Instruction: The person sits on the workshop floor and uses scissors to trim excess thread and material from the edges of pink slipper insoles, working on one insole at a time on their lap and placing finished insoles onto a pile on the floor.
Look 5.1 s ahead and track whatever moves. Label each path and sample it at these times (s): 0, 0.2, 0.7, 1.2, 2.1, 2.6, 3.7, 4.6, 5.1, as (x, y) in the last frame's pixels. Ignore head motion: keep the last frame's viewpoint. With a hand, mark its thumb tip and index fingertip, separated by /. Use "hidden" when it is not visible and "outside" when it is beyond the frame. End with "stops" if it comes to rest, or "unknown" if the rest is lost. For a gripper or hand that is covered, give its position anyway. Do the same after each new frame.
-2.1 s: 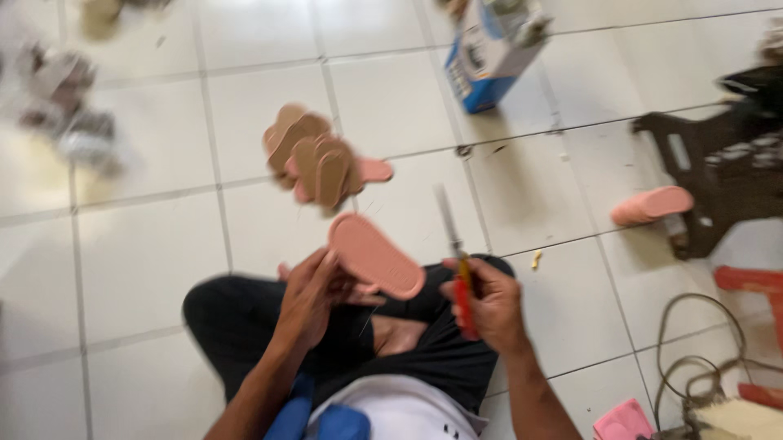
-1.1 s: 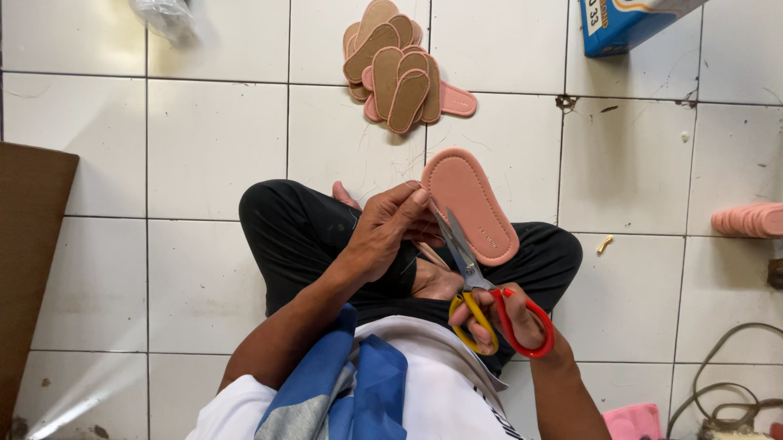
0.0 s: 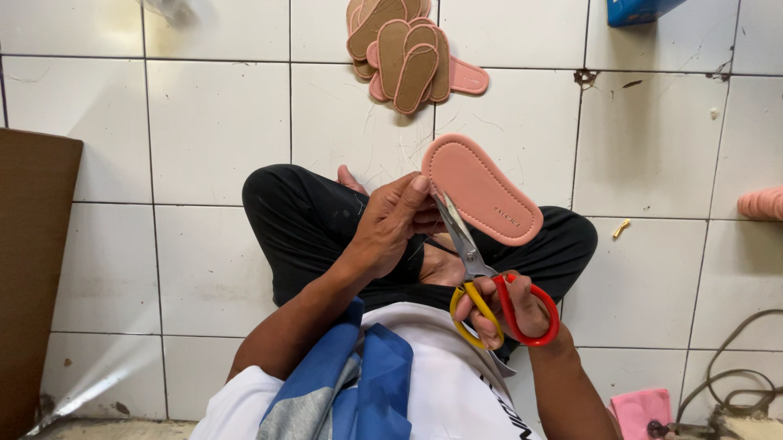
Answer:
red and yellow handled scissors: (477, 269) (478, 266) (593, 229) (583, 219) (515, 275) (506, 233) (513, 227) (555, 207) (486, 272)
pink insole with tan underside: (481, 189) (485, 195) (494, 228) (495, 223) (463, 202) (452, 209) (368, 114) stops
pink insole with tan underside: hidden hidden hidden hidden hidden hidden (466, 233) (487, 215) (474, 192)
left hand: (417, 177)/(445, 196) (420, 184)/(451, 197) (423, 191)/(442, 175) (449, 224)/(454, 231) (449, 190)/(452, 203) (434, 194)/(435, 208) (427, 226)/(446, 229) (433, 189)/(453, 197) (418, 167)/(442, 178)
right hand: (532, 279)/(484, 303) (531, 277)/(477, 302) (542, 242)/(547, 253) (535, 233)/(529, 240) (553, 303)/(490, 298) (483, 274)/(491, 244) (474, 247)/(498, 241) (535, 231)/(549, 207) (525, 287)/(470, 310)

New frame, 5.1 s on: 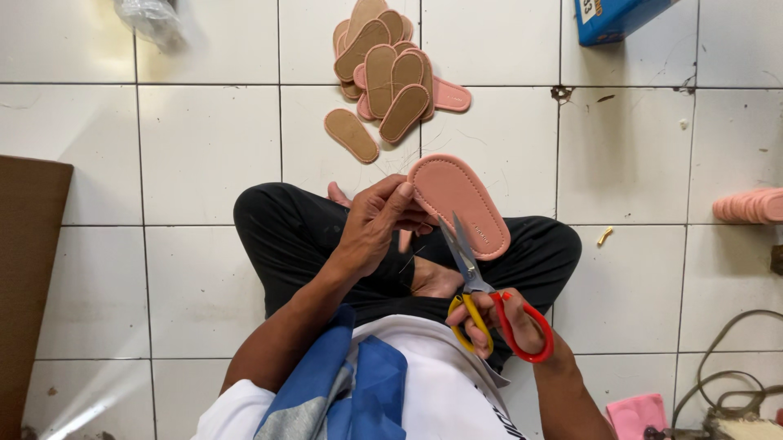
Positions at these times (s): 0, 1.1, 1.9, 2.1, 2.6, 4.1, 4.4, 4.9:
red and yellow handled scissors: (475, 284) (500, 304) (496, 299) (494, 294) (489, 295) (467, 278) stops
pink insole with tan underside: (459, 207) (431, 184) (428, 186) (428, 185) (428, 178) (449, 201) stops
left hand: (405, 184)/(428, 193) (373, 170)/(398, 177) (368, 174)/(395, 176) (367, 174)/(392, 173) (368, 170)/(394, 168) (390, 188)/(411, 191) stops
right hand: (513, 297)/(460, 321) (547, 319)/(488, 347) (548, 320)/(483, 340) (539, 317)/(481, 336) (537, 314)/(471, 336) (513, 291)/(459, 325) (510, 293)/(459, 322) (510, 292)/(474, 321)

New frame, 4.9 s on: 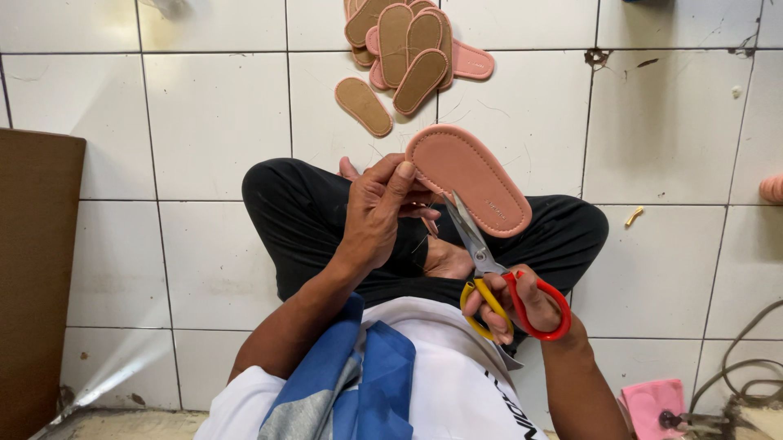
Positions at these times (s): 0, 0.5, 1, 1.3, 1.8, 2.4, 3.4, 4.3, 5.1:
red and yellow handled scissors: (486, 263) (487, 265) (487, 264) (480, 257) (516, 250) (592, 181) (510, 238) (451, 232) (537, 238)
pink insole with tan underside: (469, 180) (473, 185) (477, 179) (484, 179) (482, 178) (501, 166) (459, 181) (455, 56) (494, 17)
pink insole with tan underside: hidden hidden hidden hidden hidden hidden hidden (405, 226) (456, 181)
left hand: (405, 168)/(427, 170) (408, 169)/(432, 171) (409, 169)/(433, 166) (417, 172)/(440, 172) (418, 172)/(439, 167) (463, 190)/(475, 164) (442, 175)/(448, 186) (385, 145)/(398, 150) (406, 148)/(433, 154)
right hand: (532, 276)/(491, 304) (536, 277)/(497, 300) (527, 281)/(484, 303) (528, 268)/(477, 300) (541, 278)/(495, 276) (542, 196)/(541, 205) (544, 252)/(497, 279) (427, 258)/(455, 202) (526, 262)/(508, 237)

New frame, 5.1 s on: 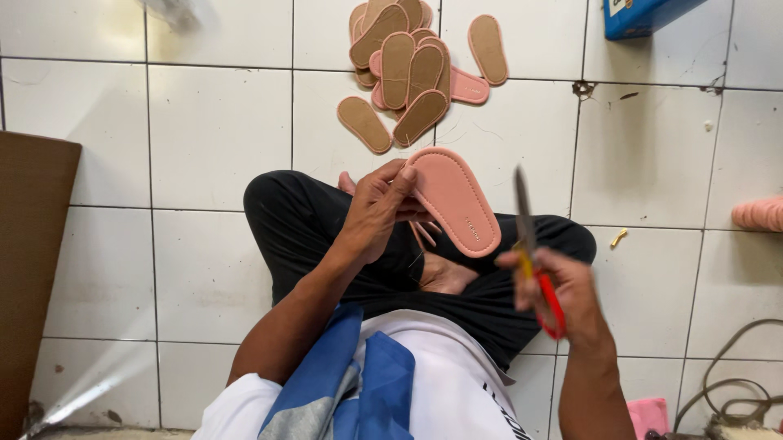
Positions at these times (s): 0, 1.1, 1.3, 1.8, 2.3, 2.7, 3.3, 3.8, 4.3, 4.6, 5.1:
red and yellow handled scissors: (530, 257) (475, 278) (471, 276) (465, 273) (467, 272) (546, 230) (553, 201) (545, 221) (535, 209) (511, 234) (483, 254)
pink insole with tan underside: (454, 200) (467, 214) (467, 208) (473, 211) (473, 214) (480, 224) (481, 213) (478, 210) (479, 224) (458, 212) (447, 211)
left hand: (407, 167)/(431, 174) (420, 178)/(442, 186) (417, 177)/(440, 187) (418, 182)/(436, 194) (421, 182)/(443, 193) (434, 187)/(454, 191) (447, 221)/(457, 216) (440, 193)/(451, 199) (448, 221)/(463, 213) (446, 199)/(449, 207) (443, 196)/(441, 206)
right hand: (519, 280)/(502, 255) (523, 294)/(470, 319) (512, 295)/(461, 317) (510, 292)/(466, 311) (506, 294)/(468, 315) (505, 251)/(518, 237) (517, 233)/(503, 225) (507, 233)/(502, 226) (518, 235)/(501, 238) (502, 249)/(480, 246) (508, 273)/(474, 287)

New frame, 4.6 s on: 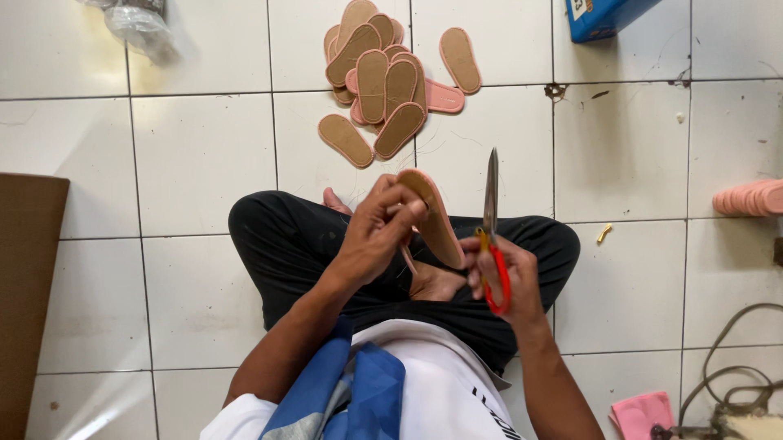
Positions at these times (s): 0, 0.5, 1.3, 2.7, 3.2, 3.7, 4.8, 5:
red and yellow handled scissors: (489, 237) (464, 258) (416, 260) (459, 279) (463, 284) (459, 281) (454, 274) (488, 269)
pink insole with tan underside: (432, 219) (422, 219) (400, 116) stops
pink insole with tan underside: hidden hidden (384, 250) (435, 206) (438, 214) (440, 216) (449, 212) (442, 206)
left hand: (420, 207)/(424, 215) (418, 205)/(418, 215) (366, 178)/(374, 188) (384, 179)/(405, 197) (388, 185)/(409, 201) (390, 187)/(411, 205) (397, 195)/(419, 204) (388, 191)/(414, 193)
right hand: (481, 253)/(462, 251) (487, 276)/(459, 292) (391, 284)/(412, 232) (501, 289)/(458, 315) (512, 295)/(459, 328) (503, 290)/(462, 323) (499, 280)/(456, 312) (510, 293)/(471, 298)

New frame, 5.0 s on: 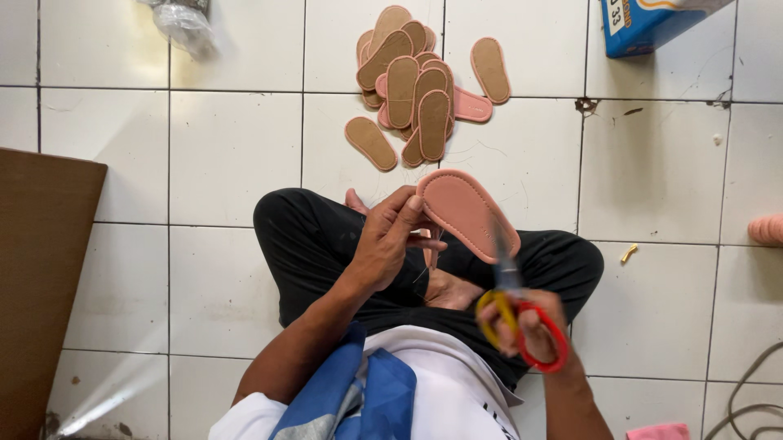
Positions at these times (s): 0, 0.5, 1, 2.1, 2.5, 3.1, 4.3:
red and yellow handled scissors: (509, 284) (561, 237) (510, 236) (490, 272) (499, 225) (484, 245) (535, 240)
pink insole with tan underside: (467, 216) (481, 231) (473, 243) (450, 229) (452, 204) (443, 129) (443, 129)
pink insole with tan underside: hidden hidden hidden (396, 306) (385, 306) (437, 207) (465, 241)
left hand: (415, 198)/(440, 201) (428, 207)/(437, 176) (452, 240)/(464, 230) (435, 221)/(436, 229) (416, 225)/(420, 234) (411, 206)/(429, 209) (422, 217)/(439, 218)
right hand: (531, 309)/(490, 311) (514, 250)/(518, 247) (506, 257)/(499, 273) (511, 288)/(483, 304) (466, 231)/(471, 222) (460, 253)/(473, 246) (501, 253)/(514, 246)

